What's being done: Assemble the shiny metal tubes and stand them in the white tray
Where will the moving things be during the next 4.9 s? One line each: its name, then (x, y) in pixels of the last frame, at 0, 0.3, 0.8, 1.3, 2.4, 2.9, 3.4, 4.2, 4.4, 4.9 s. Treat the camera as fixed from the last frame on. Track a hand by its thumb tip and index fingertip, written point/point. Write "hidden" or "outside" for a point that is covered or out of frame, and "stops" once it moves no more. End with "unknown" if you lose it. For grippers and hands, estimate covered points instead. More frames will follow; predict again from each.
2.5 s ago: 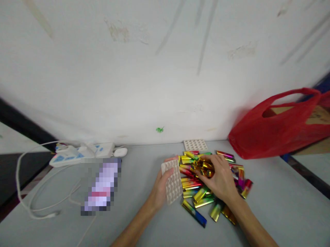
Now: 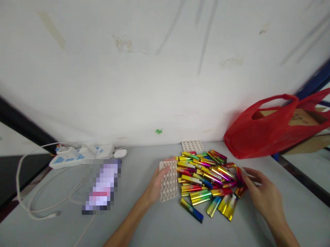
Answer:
white slotted tray: (168, 180) (168, 181) (168, 180) (157, 170) (158, 185) (161, 203) (169, 213) (170, 211) stops
red and gold metal tube: (240, 176) (239, 173) (243, 173) (214, 155) hidden hidden hidden hidden hidden hidden
left hand: (172, 166)/(175, 159) (172, 166)/(175, 159) (172, 166)/(175, 160) (157, 156)/(160, 156) (160, 167)/(162, 167) (164, 174)/(161, 181) (179, 190)/(175, 189) (174, 193)/(168, 193) stops
right hand: (242, 172)/(241, 170) (238, 171)/(242, 176) (246, 175)/(251, 179) (216, 158)/(216, 159) (190, 170)/(186, 171) (188, 177)/(185, 181) (186, 182)/(180, 179) (186, 205)/(195, 206) (188, 211)/(194, 208) (189, 218)/(194, 214)

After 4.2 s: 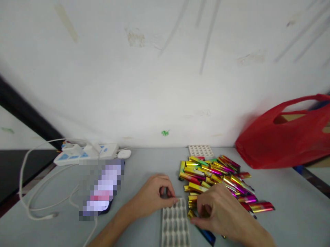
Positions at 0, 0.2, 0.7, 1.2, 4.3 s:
blue and gold metal tube: (203, 229) (203, 231) (199, 231) (203, 222) (165, 199)
right hand: (193, 218)/(204, 220) (195, 225)/(203, 222) (197, 235)/(202, 230) (196, 208)/(201, 212) (156, 153)/(136, 180)

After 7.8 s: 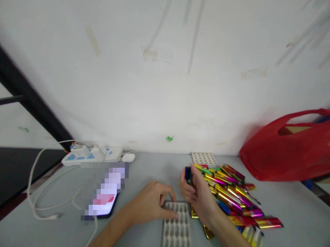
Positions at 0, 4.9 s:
blue and gold metal tube: (189, 179) (198, 175)
left hand: (179, 223)/(175, 206) (203, 194)/(206, 193)
right hand: (189, 164)/(183, 179) (198, 158)/(194, 176)

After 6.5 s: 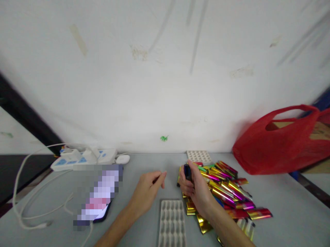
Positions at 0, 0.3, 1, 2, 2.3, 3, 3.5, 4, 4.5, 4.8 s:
blue and gold metal tube: (188, 174) (187, 176) (185, 177) (187, 178) (187, 178) (177, 188) (168, 195) (164, 193) (165, 196) (165, 197)
left hand: (167, 173)/(163, 190) (175, 202)/(173, 194) (176, 200)/(172, 199) (172, 191)/(174, 192) (164, 185)/(171, 184) (166, 173)/(160, 188) (168, 181)/(167, 176) (166, 183)/(166, 185) (156, 209)/(167, 198) (167, 218)/(169, 198)
right hand: (186, 159)/(186, 181) (186, 159)/(183, 179) (183, 162)/(184, 182) stops

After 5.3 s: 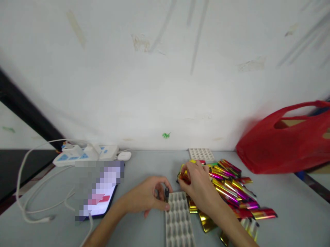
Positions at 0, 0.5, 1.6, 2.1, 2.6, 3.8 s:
blue and gold metal tube: (167, 195) (168, 193) (167, 188) stops
red and gold metal tube: (185, 177) (186, 164) (188, 173) (189, 175) (189, 174) (174, 185)
left hand: (171, 210)/(172, 195) (172, 209)/(171, 195) (173, 200)/(171, 192) stops
right hand: (183, 177)/(183, 178) (186, 158)/(183, 163) (185, 161)/(189, 181) (185, 167)/(191, 183) (184, 164)/(191, 182) (172, 169)/(174, 184)

